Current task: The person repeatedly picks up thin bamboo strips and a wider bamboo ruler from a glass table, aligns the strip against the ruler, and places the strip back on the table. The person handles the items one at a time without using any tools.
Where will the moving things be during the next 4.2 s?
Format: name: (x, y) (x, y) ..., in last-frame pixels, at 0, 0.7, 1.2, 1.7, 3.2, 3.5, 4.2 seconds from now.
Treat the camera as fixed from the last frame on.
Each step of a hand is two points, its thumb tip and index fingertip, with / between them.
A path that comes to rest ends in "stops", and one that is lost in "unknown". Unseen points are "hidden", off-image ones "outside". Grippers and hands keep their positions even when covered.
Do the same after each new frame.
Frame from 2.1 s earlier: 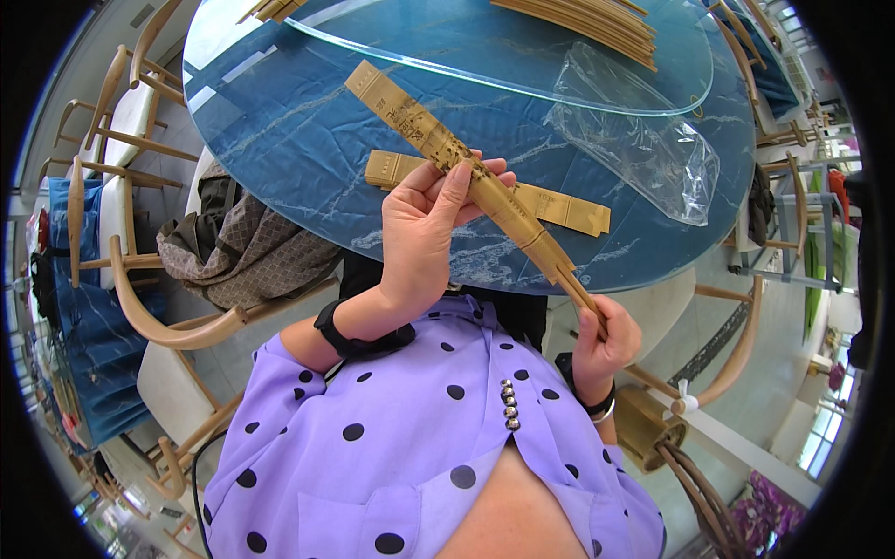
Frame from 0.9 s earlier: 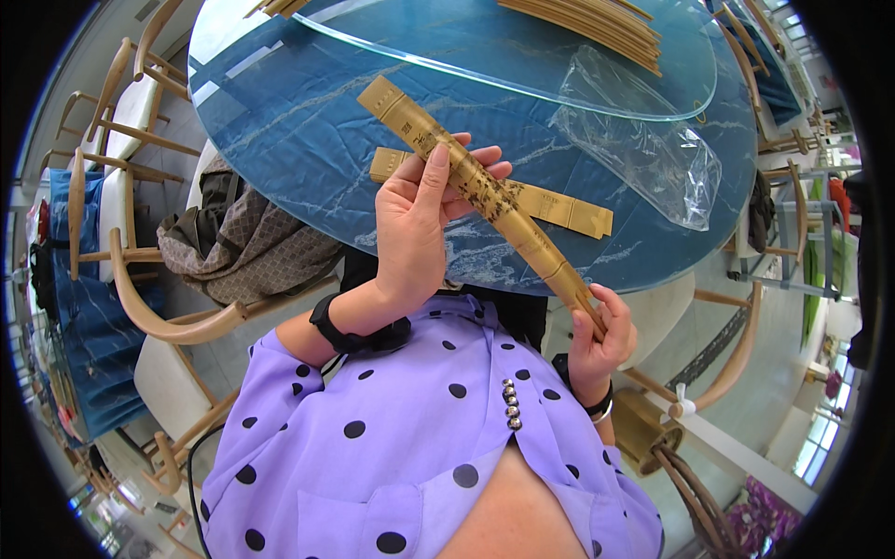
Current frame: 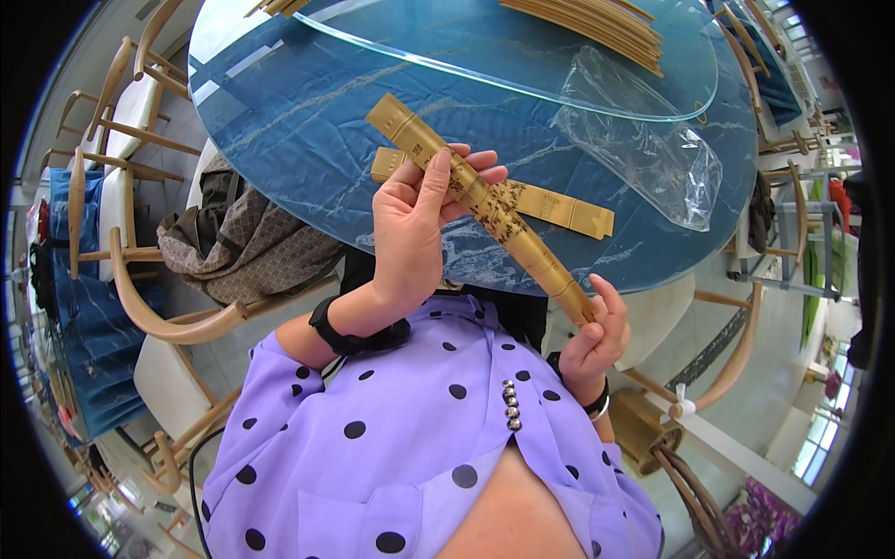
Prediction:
gold printed paper chopstick sleeve: (491, 207) (479, 195) (469, 183) (465, 184) (442, 182) (455, 197) (449, 184)
left hand: (437, 151)/(468, 152) (389, 126)/(427, 117) (383, 119)/(441, 120) (377, 114)/(438, 114) (414, 108)/(444, 105) (450, 123)/(482, 124) (448, 126)/(476, 120)
right hand: (584, 320)/(601, 273) (604, 303)/(589, 320) (585, 302)/(575, 317) (572, 304)/(564, 318) (491, 318)/(513, 306) (463, 333)/(485, 319) (475, 319)/(471, 310)

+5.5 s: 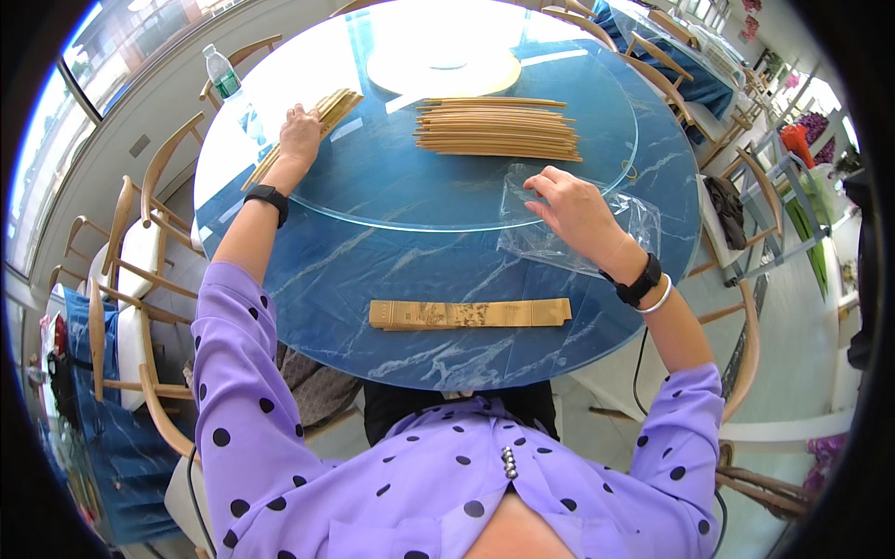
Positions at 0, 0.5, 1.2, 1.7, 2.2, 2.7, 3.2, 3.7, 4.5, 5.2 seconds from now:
pair of bamboo chopsticks: hidden (501, 160) (470, 203) (508, 362) (590, 328) (587, 315) (568, 324) (558, 331) (549, 342) (548, 339)
gold printed paper chopstick sleeve: (470, 314) (470, 314) (470, 314) (470, 314) (470, 314) (480, 315) (468, 323) (455, 337) (448, 348) (450, 333)
left hand: (319, 123)/(314, 110) (333, 155)/(318, 128) (368, 301)/(356, 261) (400, 311)/(448, 294) (469, 328)/(467, 289) (445, 328)/(450, 302) (448, 337)/(453, 299) (516, 360)/(528, 314) (520, 377)/(523, 347) (518, 364)/(523, 344)
right hand: (531, 207)/(533, 190) (510, 165)/(516, 152) (500, 212)/(510, 206) (494, 372)/(486, 346) (576, 331)/(582, 320) (569, 315)/(572, 304) (547, 329)/(545, 330) (538, 343)/(533, 344) (527, 367)/(527, 362) (526, 362)/(531, 362)

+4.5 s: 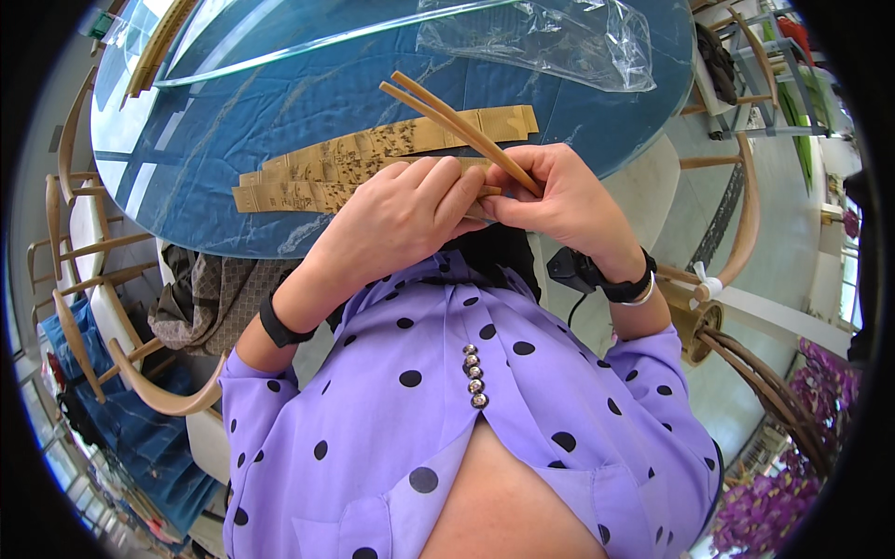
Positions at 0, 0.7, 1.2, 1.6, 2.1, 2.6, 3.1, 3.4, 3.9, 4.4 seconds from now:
pair of bamboo chopsticks: (510, 166) (508, 161) (507, 162) (562, 172) (581, 188) (567, 180) (510, 184) (504, 188) (495, 191) (445, 179)
gold printed paper chopstick sleeve: (358, 194) (356, 172) (355, 158) (329, 156) (330, 159) (340, 142) (302, 135) (294, 137) (309, 128) (253, 134)
left hand: (476, 220)/(472, 175) (469, 202)/(471, 171) (468, 206)/(473, 170) (440, 187)/(438, 146) (437, 185)/(438, 142) (432, 166)/(401, 110) (366, 156)/(388, 186) (370, 156)/(390, 177) (389, 158)/(414, 178) (286, 143)/(324, 161)
right hand: (482, 205)/(482, 198) (480, 197)/(488, 196) (478, 198)/(488, 193) (549, 191)/(571, 163) (552, 201)/(579, 163) (536, 190)/(559, 164) (486, 193)/(507, 165) (479, 200)/(497, 169) (474, 203)/(488, 172) (527, 233)/(530, 193)

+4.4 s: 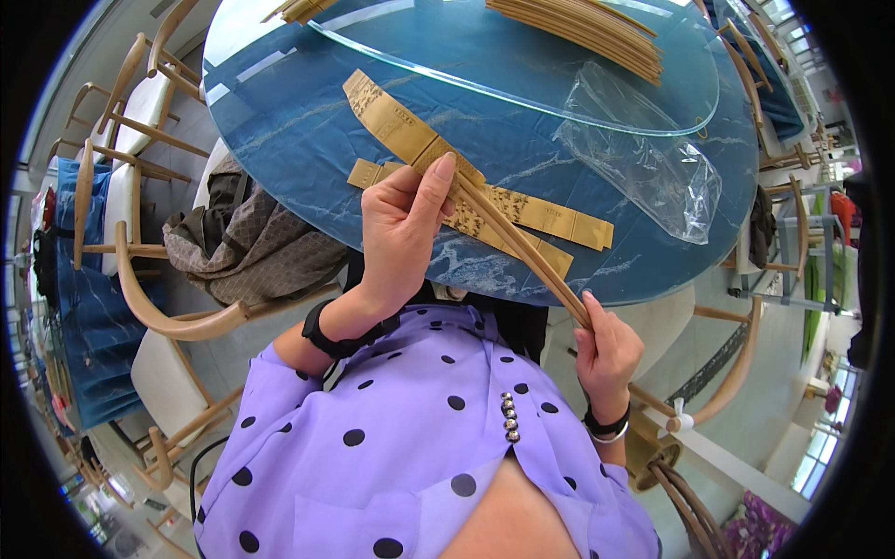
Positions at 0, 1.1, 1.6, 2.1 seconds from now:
gold printed paper chopstick sleeve: (404, 134) (425, 149) (428, 147) (444, 157)
left hand: (445, 164)/(461, 195) (471, 177)/(499, 182) (471, 174)/(498, 174) (477, 173)/(491, 157)
right hand: (573, 322)/(588, 292) (617, 310)/(612, 313) stops

